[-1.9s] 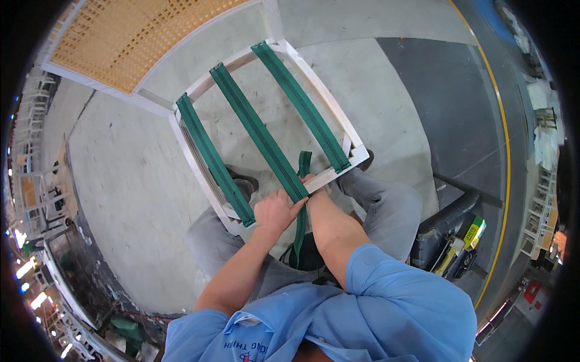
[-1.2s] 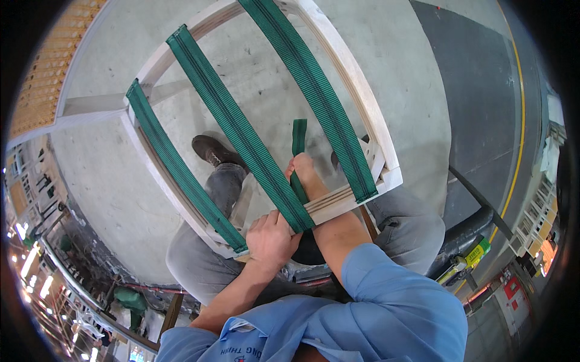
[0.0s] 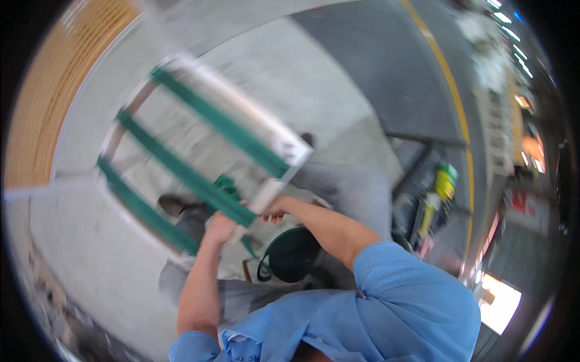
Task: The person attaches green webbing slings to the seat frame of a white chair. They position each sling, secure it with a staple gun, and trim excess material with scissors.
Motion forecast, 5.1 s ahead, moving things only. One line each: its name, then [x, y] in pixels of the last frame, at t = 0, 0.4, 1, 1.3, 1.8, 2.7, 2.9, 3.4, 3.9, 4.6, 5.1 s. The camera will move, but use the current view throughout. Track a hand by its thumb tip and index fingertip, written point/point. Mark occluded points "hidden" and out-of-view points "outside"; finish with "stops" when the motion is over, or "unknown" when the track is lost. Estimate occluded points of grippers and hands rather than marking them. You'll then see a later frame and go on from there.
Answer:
yellow pneumatic staple gun: [429, 214] [427, 207] [440, 219] [310, 254] [274, 243] [357, 300] [416, 292] [411, 305] [291, 264] [256, 280] [440, 293]
green webbing strap: [184, 172] [181, 169] [187, 161] [193, 154] [192, 148] [181, 157] [197, 159] [196, 172] [181, 169] [177, 165] [179, 176]
left hand: [239, 210]/[241, 204] [241, 195]/[241, 207] [248, 192]/[251, 201] [253, 190]/[257, 197] [257, 188]/[261, 193] [232, 191]/[233, 196] [251, 215]/[246, 209] [287, 225]/[282, 214] [218, 195]/[228, 190] [220, 191]/[231, 186] [227, 209]/[232, 205]
right hand: [246, 212]/[255, 219] [428, 197]/[433, 197] [426, 205]/[431, 189] [304, 235]/[308, 219] [270, 224]/[279, 210] [347, 235]/[348, 224] [396, 230]/[391, 221] [380, 247]/[376, 237] [276, 224]/[284, 212] [261, 234]/[269, 216] [412, 206]/[408, 194]

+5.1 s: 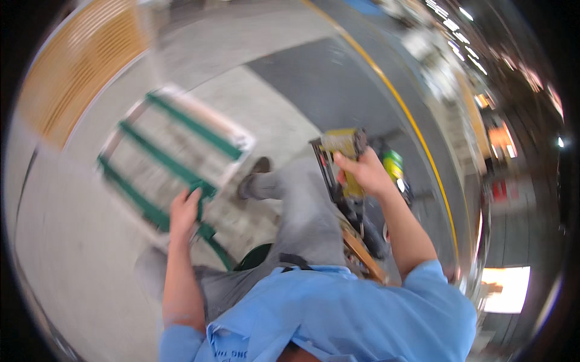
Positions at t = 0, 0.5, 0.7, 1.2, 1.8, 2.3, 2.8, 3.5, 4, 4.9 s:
white chair with cane back: [154, 149] [154, 149] [154, 149] [154, 149] [154, 149] [154, 149] [154, 149] [154, 149] [154, 149] [179, 169]
yellow pneumatic staple gun: [343, 158] [390, 207] [379, 199] stops
red-handled scissors: hidden [375, 229] [375, 229] [396, 230] [262, 193] [241, 197] [321, 163] [402, 229] [430, 251] [430, 251]
green webbing strap: [166, 160] [169, 159] [161, 166] [167, 167] [171, 170] [173, 171] [166, 172] [187, 174] [184, 170] [184, 170]
long green webbing strap: hidden hidden hidden hidden hidden hidden hidden hidden [237, 246] [217, 234]
left hand: [198, 189]/[202, 191] [213, 195]/[213, 194] [212, 203]/[212, 200] [211, 205]/[214, 211] [196, 202]/[204, 207] [201, 202]/[209, 205] [195, 215]/[197, 214] [239, 202]/[233, 202] [224, 199]/[226, 192] [223, 254]/[219, 239]
right hand: [334, 156]/[333, 155] [380, 187]/[373, 191] [375, 195]/[378, 200] [394, 234]/[399, 227] [272, 201]/[262, 182] [253, 200]/[241, 190] [304, 174]/[313, 156] [384, 210]/[388, 203] [234, 223]/[233, 226] [246, 236]/[245, 235]

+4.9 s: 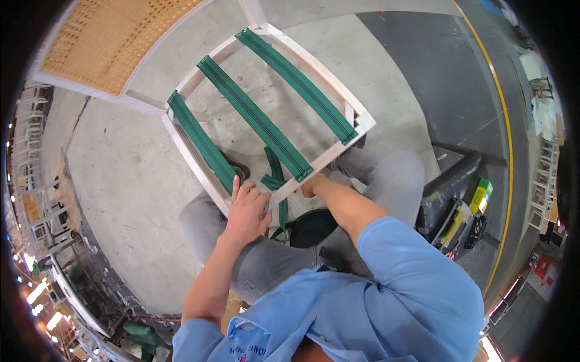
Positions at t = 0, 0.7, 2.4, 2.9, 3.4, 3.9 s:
white chair with cane back: [246, 107] [241, 108] [231, 96] stops
long green webbing strap: [276, 181] [284, 191] [283, 222] [261, 219] [255, 224] [268, 218]
left hand: [269, 213]/[270, 197] [271, 229]/[273, 205] [296, 230]/[308, 222] [237, 213]/[240, 211] [224, 200]/[243, 176] [242, 208]/[247, 205]
right hand: [306, 193]/[307, 190] [329, 225]/[331, 224] [262, 205]/[264, 210] [259, 207]/[255, 201] [268, 218]/[265, 209] [270, 206]/[267, 187]

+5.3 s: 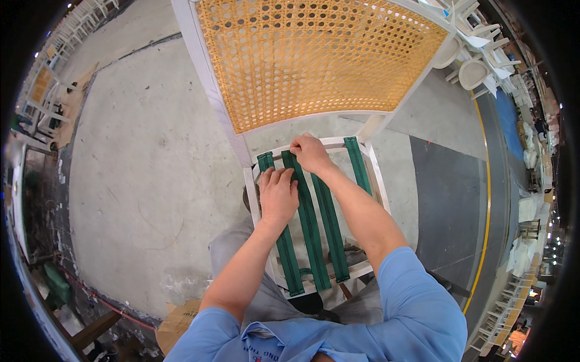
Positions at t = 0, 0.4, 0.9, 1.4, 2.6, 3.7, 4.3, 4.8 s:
yellow pneumatic staple gun: hidden hidden hidden hidden [365, 215] [315, 179] [298, 159] [296, 157]
long green webbing strap: [307, 217] [306, 218] [315, 234] [317, 231] [304, 235] [302, 241] [301, 228] [301, 217]
left hand: [293, 182]/[290, 169] [296, 176]/[289, 153] [289, 171]/[283, 148] [288, 168]/[282, 144] [297, 178]/[292, 149] [294, 174]/[290, 149] unknown
right hand: [293, 148]/[293, 149] [290, 146]/[291, 146] [437, 248]/[435, 244] [428, 300]/[427, 299] [390, 191]/[388, 185] [340, 154]/[339, 152] [301, 151]/[305, 156] [295, 150]/[301, 156]

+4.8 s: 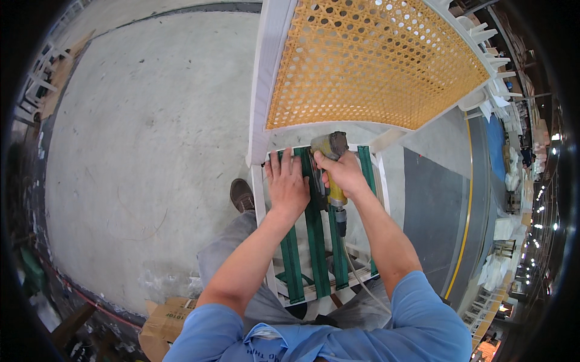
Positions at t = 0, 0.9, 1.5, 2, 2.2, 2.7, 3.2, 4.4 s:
yellow pneumatic staple gun: [331, 167] [319, 169] [331, 171] [459, 303] [436, 338] [408, 316] [404, 325] [404, 325]
long green webbing strap: [314, 226] [312, 228] [312, 228] [325, 223] [332, 228] [319, 235] [324, 238] [307, 201]
left hand: [304, 181]/[296, 157] [296, 173]/[289, 170] [299, 175]/[291, 170] [298, 131]/[309, 127] [312, 159]/[315, 160] [309, 264]/[316, 269] [311, 249]/[318, 248] [319, 265]/[323, 237]
right hand: [314, 153]/[317, 160] [304, 159]/[307, 164] [316, 158]/[319, 164] [463, 292]/[460, 292] [445, 327]/[439, 327] [414, 307]/[407, 309] [426, 305]/[425, 299] [301, 259]/[300, 255]

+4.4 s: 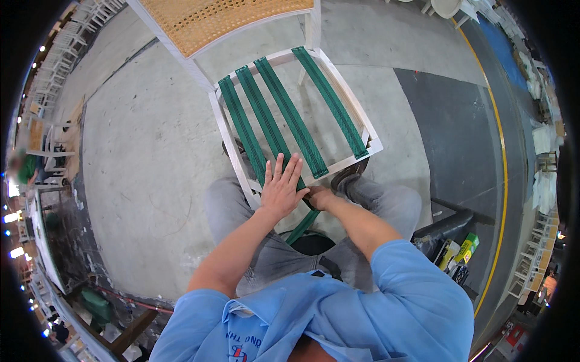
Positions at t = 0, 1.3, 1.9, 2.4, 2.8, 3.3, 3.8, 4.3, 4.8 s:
yellow pneumatic staple gun: [447, 254] [447, 254] [447, 254] [447, 254] [447, 254] [437, 265] [458, 262] [337, 203] [323, 195]
long green webbing strap: [270, 129] [269, 126] [267, 146] [265, 159] [257, 136] [280, 132] [275, 124] [274, 127] [279, 124]
left hand: [309, 190]/[300, 159] [306, 190]/[300, 161] [290, 199]/[297, 203] [294, 187]/[297, 185] [285, 178]/[290, 177] [291, 169]/[297, 167] [291, 167]/[296, 167] [293, 170]/[297, 171] [298, 172]/[303, 168]
right hand: [304, 196]/[306, 193] [289, 153]/[278, 160] [301, 174]/[293, 180] [305, 191]/[298, 197] [307, 196]/[310, 202] [439, 271]/[445, 275] [452, 266]/[467, 252] [320, 198]/[329, 201] [305, 196]/[314, 194]

